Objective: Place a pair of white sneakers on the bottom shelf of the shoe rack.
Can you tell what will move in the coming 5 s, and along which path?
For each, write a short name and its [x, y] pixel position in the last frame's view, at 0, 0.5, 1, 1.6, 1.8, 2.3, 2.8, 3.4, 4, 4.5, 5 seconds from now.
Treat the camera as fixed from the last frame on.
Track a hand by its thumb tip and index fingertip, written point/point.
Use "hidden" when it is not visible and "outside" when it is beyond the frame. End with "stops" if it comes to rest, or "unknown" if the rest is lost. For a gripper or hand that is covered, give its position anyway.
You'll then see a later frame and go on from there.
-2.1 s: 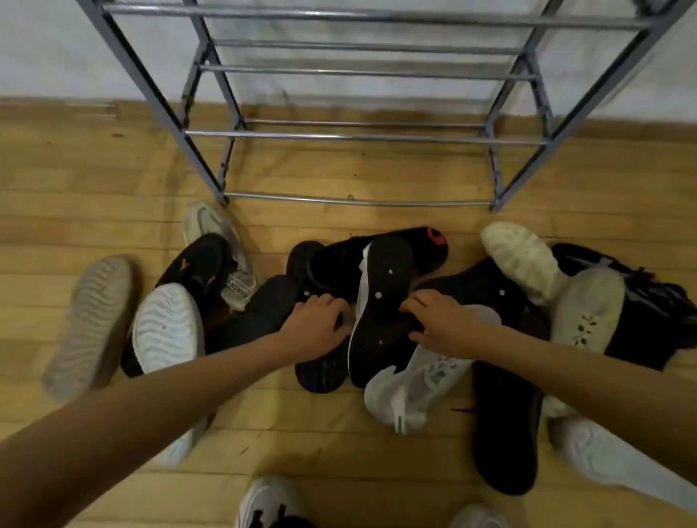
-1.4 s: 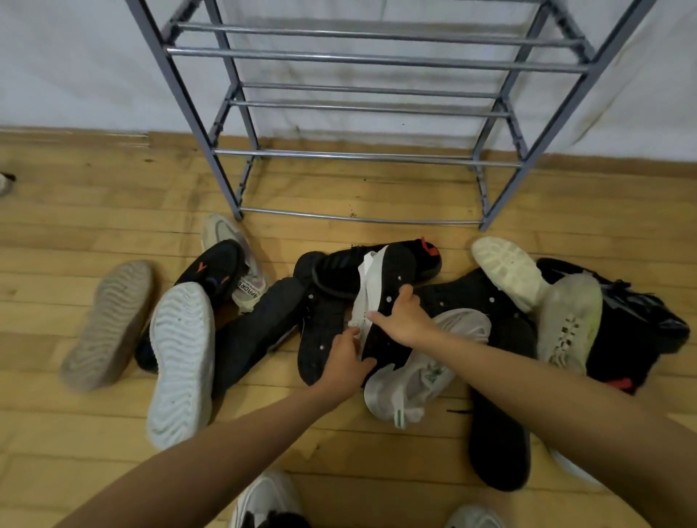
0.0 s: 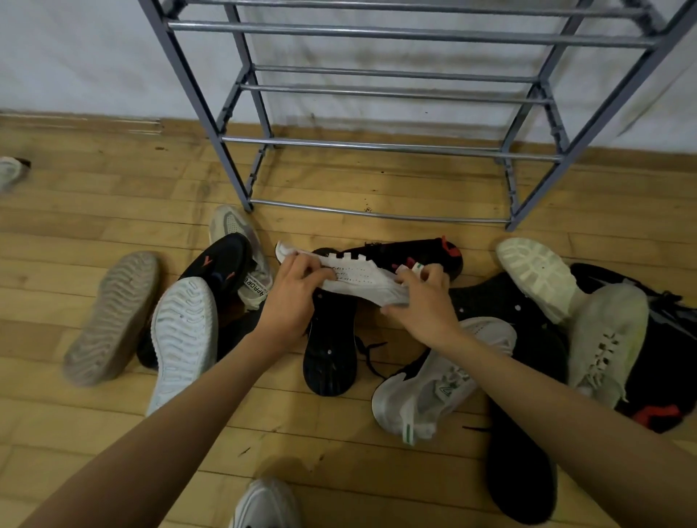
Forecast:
white knit sneaker with green heel stripe: [351, 277] [329, 287] [338, 300] [385, 301] [450, 300] [495, 323] [434, 269] [403, 277] [409, 272] [411, 271] [432, 265]
white knit sneaker with green heel stripe: [441, 379] [441, 379] [441, 379] [441, 379] [441, 379] [423, 381] [347, 303] [316, 267] [316, 268] [315, 270] [330, 270]
left hand: [324, 285]/[327, 278] [347, 301]/[327, 303] [321, 330]/[337, 312] [367, 337]/[382, 320] [391, 351]/[391, 336] [392, 370]/[403, 358] [292, 309]/[308, 278] [287, 274]/[285, 266] [339, 295]/[299, 272] [323, 297]/[299, 276] [336, 301]/[306, 271]
right hand: [380, 305]/[396, 274] [356, 327]/[359, 323] [371, 317]/[372, 310] [409, 329]/[421, 284] [471, 322]/[487, 287] [520, 343]/[533, 310] [460, 287]/[460, 254] [427, 281]/[429, 271] [392, 336]/[444, 299] [404, 329]/[445, 285] [429, 304]/[451, 285]

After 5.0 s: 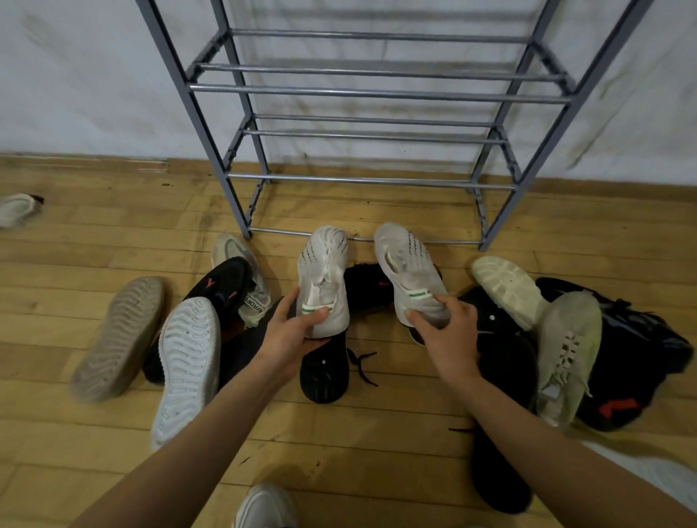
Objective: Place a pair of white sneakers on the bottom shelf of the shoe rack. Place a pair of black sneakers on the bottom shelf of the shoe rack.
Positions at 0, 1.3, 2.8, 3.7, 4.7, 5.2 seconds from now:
white knit sneaker with green heel stripe: [409, 274] [329, 193] [324, 200] [328, 205] stops
white knit sneaker with green heel stripe: [323, 280] [288, 191] [285, 199] stops
black sneaker with red tabs: [370, 286] [370, 286] [370, 286] [381, 282] [374, 277] [335, 282]
left hand: [329, 309]/[302, 286] [293, 223]/[274, 205] [285, 231]/[267, 223] [364, 321]/[365, 290] [357, 285]/[372, 274] [311, 290]/[326, 276]
right hand: [409, 309]/[428, 293] [326, 221]/[339, 211] [317, 238]/[332, 221] [422, 334]/[426, 300] [411, 265]/[421, 261] [373, 316]/[371, 280]

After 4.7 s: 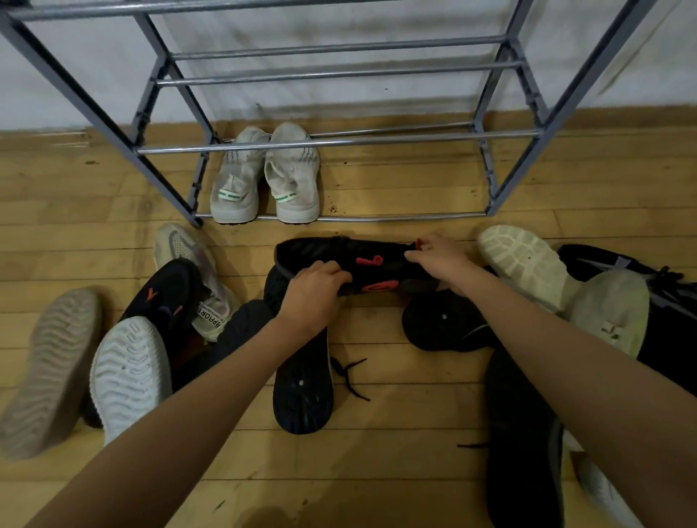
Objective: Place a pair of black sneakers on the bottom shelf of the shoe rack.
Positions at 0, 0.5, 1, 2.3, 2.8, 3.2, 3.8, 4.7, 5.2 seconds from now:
black sneaker with red tabs: [357, 267] [309, 279] [296, 280] [262, 322] [282, 322] [299, 314] [281, 311] [329, 314] [458, 298]
black sneaker with green marks and white trim: [301, 359] [301, 359] [301, 359] [301, 359] [326, 344] [355, 344] [360, 316] [379, 315] [368, 301]
beige sneaker with yellow-green streak: [608, 321] [608, 321] [608, 321] [608, 321] [608, 321] [608, 321] [608, 321] [608, 321] [593, 346]
left hand: [334, 284]/[352, 266] [275, 298]/[293, 276] [310, 304]/[302, 301] [239, 357]/[240, 327] [261, 365]/[253, 327] [285, 356]/[277, 323] [269, 358]/[257, 325] [315, 351]/[313, 321] [458, 325]/[452, 298]
right hand: [402, 249]/[414, 241] [358, 321]/[352, 273] [324, 340]/[319, 318] [317, 391]/[332, 375] [341, 367]/[345, 365] [391, 290]/[390, 292] [365, 350]/[382, 336] [404, 380]/[389, 350] [561, 348]/[603, 320]

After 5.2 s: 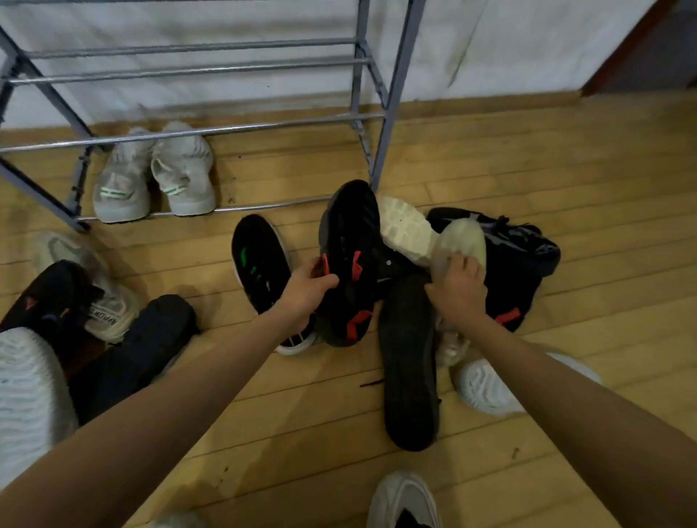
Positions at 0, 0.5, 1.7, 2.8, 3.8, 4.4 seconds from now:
black sneaker with red tabs: [350, 262] [366, 259] [329, 251] [414, 287] [347, 280] [290, 267]
black sneaker with red tabs: [509, 292] [509, 292] [509, 292] [507, 287] [479, 286] [374, 287]
beige sneaker with yellow-green streak: [457, 283] [454, 286] [380, 277] [392, 298] stops
black sneaker with gray side pattern: [498, 236] [498, 236] [498, 236] [498, 236] [462, 228] [422, 215]
left hand: [339, 278]/[336, 259] [354, 285]/[341, 261] [313, 275]/[304, 243] [398, 294]/[394, 275] [332, 288]/[331, 263] [281, 280]/[287, 257]
right hand: [427, 285]/[454, 258] [434, 284]/[488, 272] [389, 282]/[390, 271] [477, 292]/[515, 287] [480, 264]/[496, 291] [383, 335]/[422, 329]

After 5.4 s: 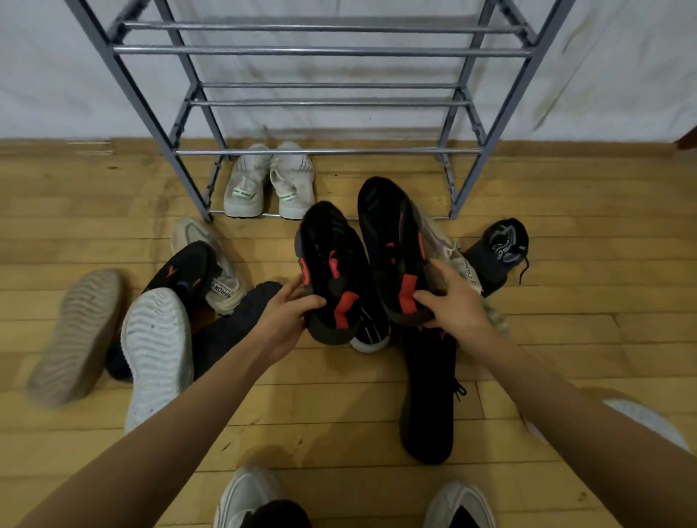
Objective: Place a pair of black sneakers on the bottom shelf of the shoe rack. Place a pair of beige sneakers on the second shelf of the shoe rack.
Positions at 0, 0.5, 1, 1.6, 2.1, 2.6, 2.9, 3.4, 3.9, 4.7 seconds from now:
black sneaker with red tabs: [330, 271] [355, 212] [364, 176] [367, 180] stops
black sneaker with red tabs: [394, 249] [405, 198] [407, 173] [412, 178] stops
beige sneaker with yellow-green streak: [462, 319] [462, 319] [462, 319] [462, 319] [462, 319] [462, 319] [462, 319] [450, 304] [351, 301] [328, 313]
beige sneaker with mauve panels and cream sole: [446, 256] [446, 256] [446, 256] [446, 256] [446, 256] [446, 256] [446, 256] [434, 254] [407, 254] [386, 284]
left hand: [325, 306]/[317, 276] [349, 227]/[338, 211] [357, 189]/[355, 168] [363, 206]/[357, 179] [362, 211]/[355, 184] [359, 213]/[357, 197] [375, 234]/[373, 221] [409, 265]/[415, 264] [331, 248]/[333, 235] [324, 331]/[324, 303]
right hand: [414, 290]/[423, 262] [424, 220]/[425, 207] [426, 188]/[433, 176] [425, 197]/[436, 187] [437, 199]/[442, 187] [421, 203]/[435, 194] [422, 219]/[430, 212] [427, 272]/[439, 259] [411, 276]/[422, 259] [388, 325]/[409, 270]

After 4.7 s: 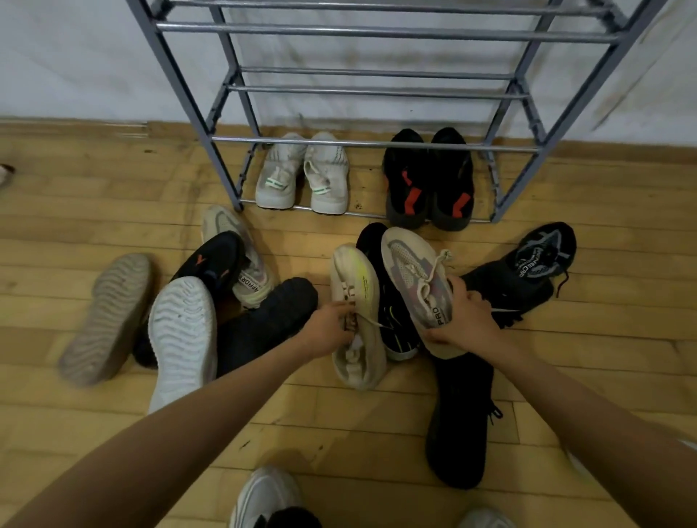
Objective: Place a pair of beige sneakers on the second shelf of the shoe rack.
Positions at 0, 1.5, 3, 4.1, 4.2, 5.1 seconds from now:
beige sneaker with mauve panels and cream sole: [420, 290] [348, 292] [393, 277] [398, 256] [403, 234] [354, 82]
beige sneaker with mauve panels and cream sole: [242, 256] [239, 247] [330, 277] [329, 240] [329, 219] [295, 103]
left hand: [353, 335]/[354, 304] [253, 292]/[230, 282] [346, 320]/[338, 314] [328, 296]/[308, 281] [325, 282]/[304, 263] [279, 112]/[260, 114]
right hand: [422, 334]/[448, 276] [341, 318]/[367, 287] [389, 295]/[416, 293] [390, 304]/[408, 280] [397, 293]/[418, 264] [336, 101]/[362, 99]

